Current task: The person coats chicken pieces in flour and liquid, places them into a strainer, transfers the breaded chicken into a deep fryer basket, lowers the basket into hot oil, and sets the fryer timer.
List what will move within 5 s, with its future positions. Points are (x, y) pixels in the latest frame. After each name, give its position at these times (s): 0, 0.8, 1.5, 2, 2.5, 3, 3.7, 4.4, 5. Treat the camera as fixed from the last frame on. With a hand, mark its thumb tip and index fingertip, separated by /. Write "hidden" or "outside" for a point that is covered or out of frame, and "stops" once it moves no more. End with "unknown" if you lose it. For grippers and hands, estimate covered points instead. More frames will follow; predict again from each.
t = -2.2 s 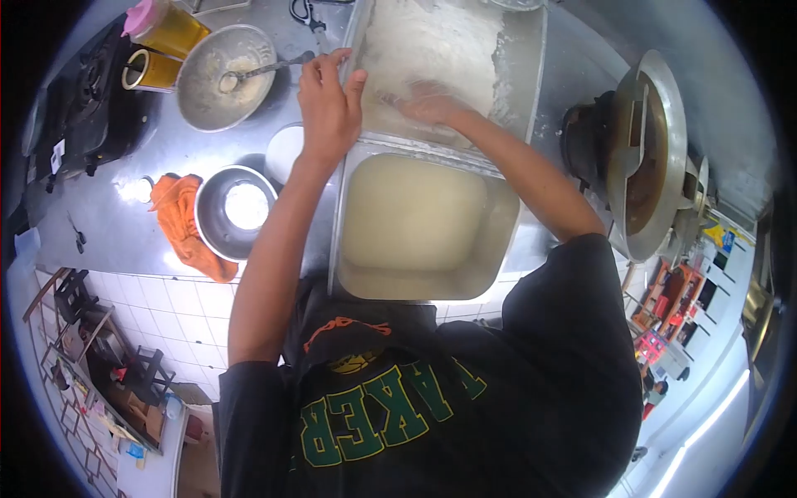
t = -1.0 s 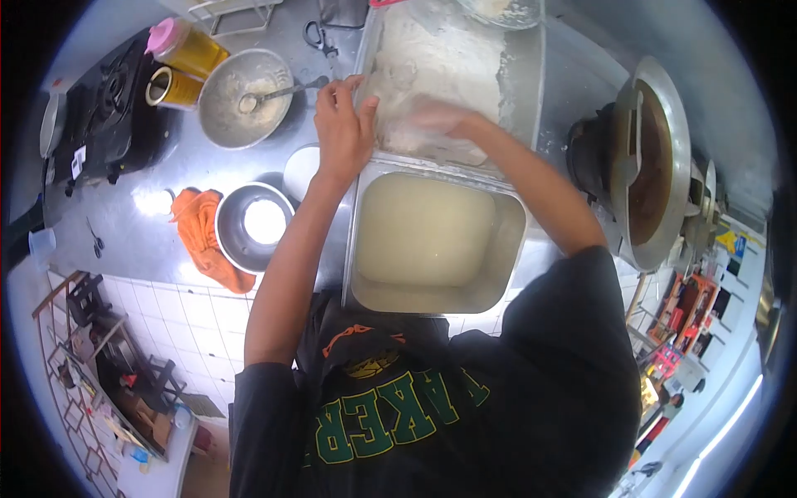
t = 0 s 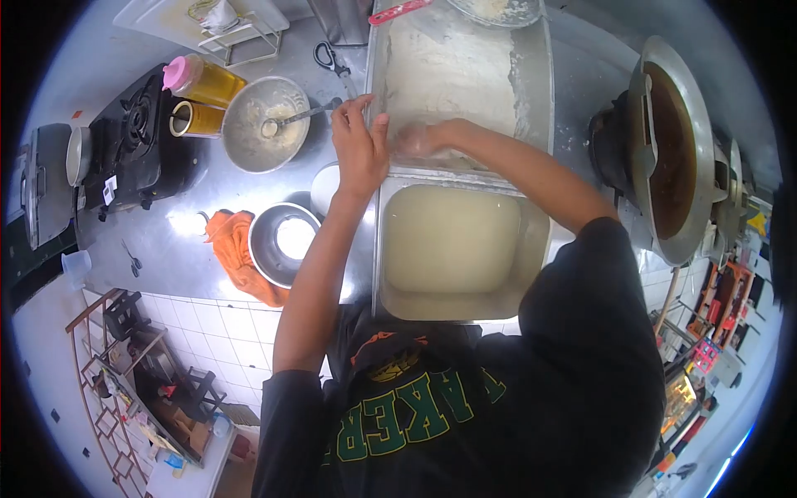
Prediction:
bunch of flour-coated chicken pieces: hidden (454, 115) hidden hidden (455, 140) (454, 136) (453, 131) (424, 95) (446, 106)
right hand: (392, 151)/(397, 146) (450, 150)/(448, 141) (397, 144)/(399, 129) (396, 90)/(404, 82) (414, 115)/(421, 110) (436, 152)/(446, 126) (453, 142)/(451, 137) (418, 116)/(424, 103) (437, 127)/(441, 96)

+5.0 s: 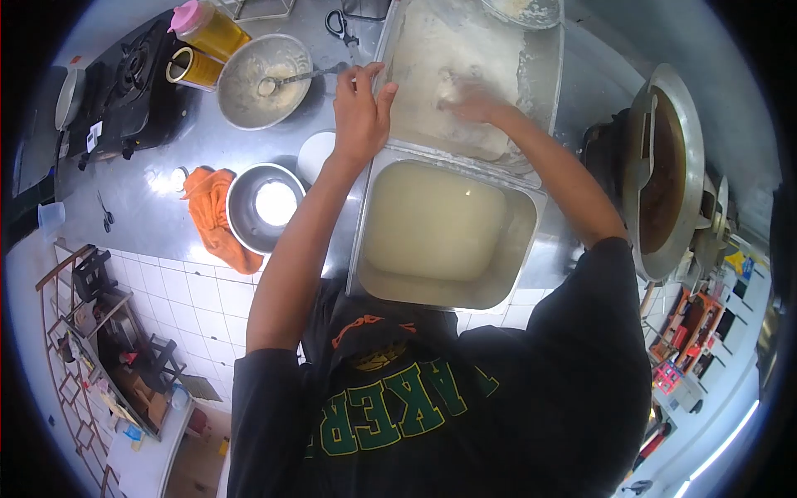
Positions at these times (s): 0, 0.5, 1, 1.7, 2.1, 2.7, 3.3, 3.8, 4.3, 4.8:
bunch of flour-coated chicken pieces: (450, 91) (421, 128) hidden hidden (414, 107) hidden hidden (450, 128) (460, 122) (470, 118)
right hand: (437, 110)/(446, 81) (411, 125)/(414, 111) (404, 121)/(401, 113) (400, 110)/(398, 95) (416, 126)/(420, 109) (405, 133)/(408, 129) (464, 134)/(470, 121) (423, 132)/(429, 121) (388, 124)/(403, 106) (463, 122)/(462, 124)

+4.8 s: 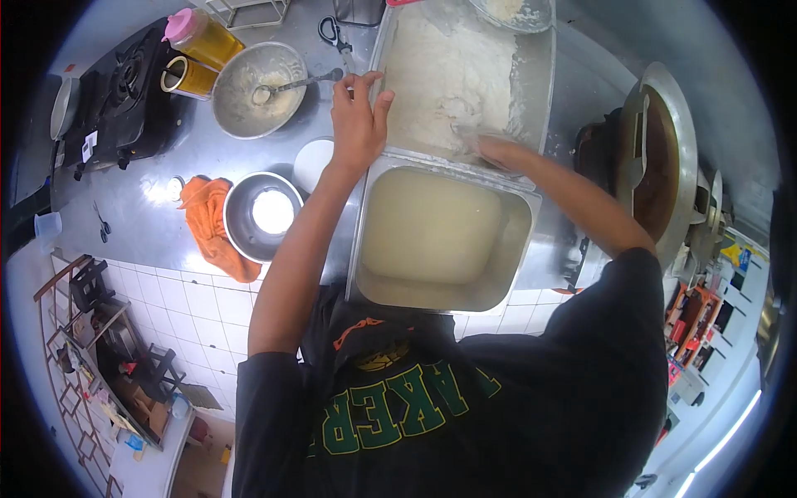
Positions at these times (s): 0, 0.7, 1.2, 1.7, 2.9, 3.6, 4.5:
bunch of flour-coated chicken pieces: (463, 122) (416, 122) (433, 91) (449, 87) (510, 13) (500, 15) (497, 2)
right hand: (457, 126)/(456, 129) (395, 114)/(384, 111) (420, 113)/(425, 83) (431, 85)/(436, 65) (498, 28)/(511, 20) (499, 26)/(502, 24) (508, 21)/(517, 6)

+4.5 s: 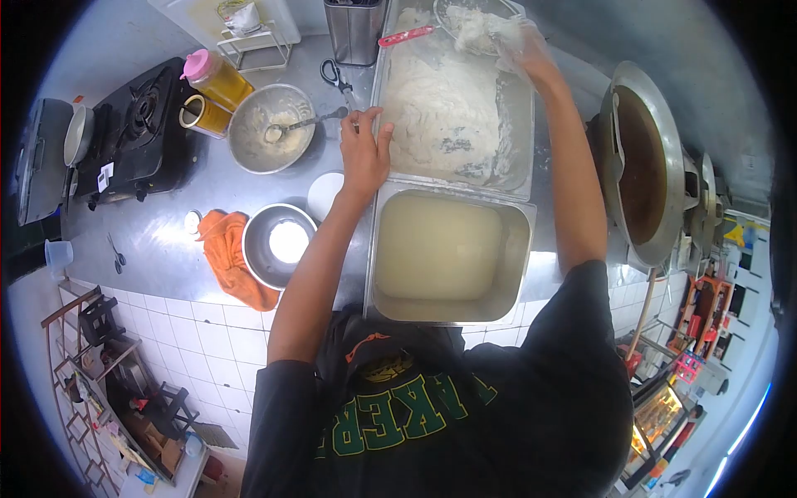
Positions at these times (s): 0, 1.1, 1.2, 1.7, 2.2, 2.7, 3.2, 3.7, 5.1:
right hand: (486, 49)/(492, 35) (468, 80)/(461, 63) (446, 123)/(430, 111) (459, 90)/(465, 83) (411, 133)/(399, 121) (477, 79)/(473, 64) (401, 126)/(403, 119) (424, 147)/(416, 137) (461, 85)/(468, 86)

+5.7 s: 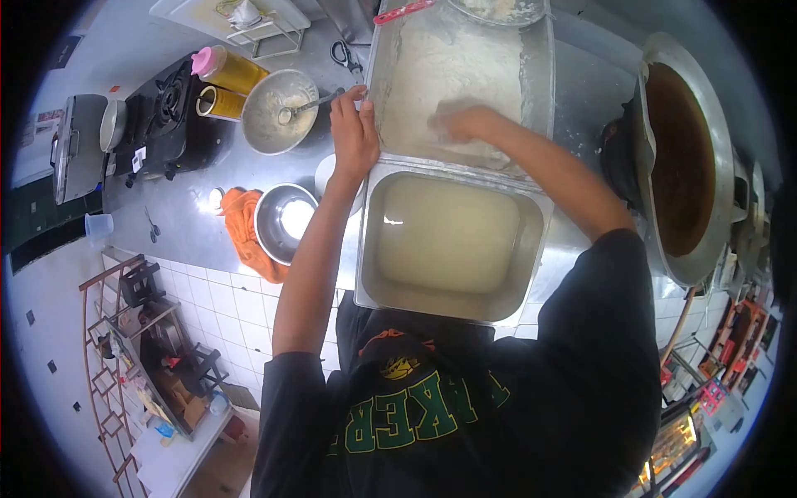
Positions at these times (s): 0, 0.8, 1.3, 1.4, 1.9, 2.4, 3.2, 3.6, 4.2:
mesh strainer with red handle: (497, 10) (497, 10) outside outside (602, 359) (600, 422) (652, 432) (693, 409) (725, 374)
bunch of flour-coated chicken pieces: (493, 7) (493, 7) outside outside (579, 326) (596, 416) (652, 429) (693, 406) (725, 373)
left hand: (368, 102)/(363, 87) (489, 140)/(487, 144) (287, 234)/(313, 246) (304, 239)/(328, 252) (489, 349)/(482, 349) (592, 404)/(580, 407) (659, 347)/(661, 339) (641, 345)/(636, 343) (725, 319)/(724, 314)
right hand: (435, 142)/(433, 135) (482, 47)/(465, 64) (506, 4)/outside (496, 7)/outside (578, 373)/(571, 352) (575, 433)/(580, 427) (643, 440)/(645, 434) (686, 416)/(687, 411) (722, 381)/(721, 376)

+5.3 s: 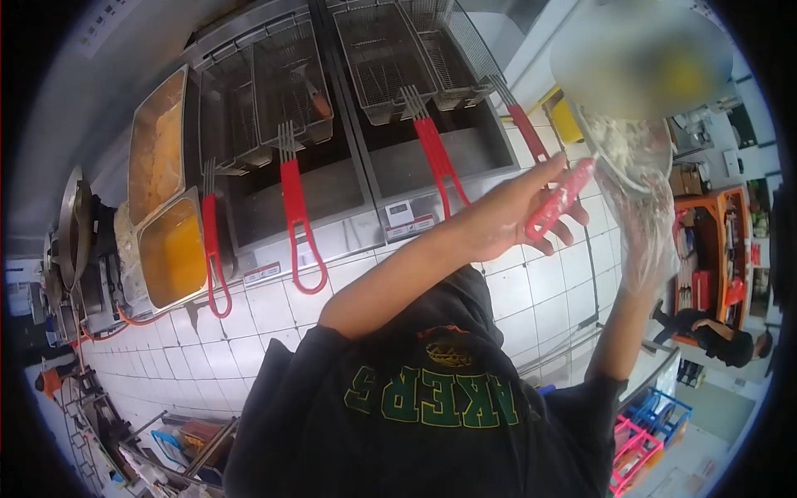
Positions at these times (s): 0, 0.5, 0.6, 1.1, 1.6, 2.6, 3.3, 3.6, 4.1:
mesh strainer with red handle: (623, 144) (497, 7) outside (487, 3) outside outside outside outside outside
bunch of flour-coated chicken pieces: (619, 139) (486, 10) outside (489, 10) (469, 2) (398, 1) (407, 1) (401, 1) (430, 2)
flour-coated chicken piece: hidden hidden hidden hidden outside (452, 69) stops
left hand: (558, 147)/(585, 186) (508, 39)/(506, 64) (493, 33)/(491, 57) (496, 40)/(490, 60) (485, 34)/(478, 55) (402, 32)/(408, 54) (425, 29)/(428, 51) (417, 34)/(423, 54) (447, 39)/(447, 60)
right hand: (648, 170)/(628, 146) (535, 50)/(536, 24) (540, 25)/(536, 9) (438, 10)/(429, 8) (439, 2)/(430, 1) (446, 58)/(439, 59) (456, 73)/(456, 66) (447, 54)/(446, 53) outside

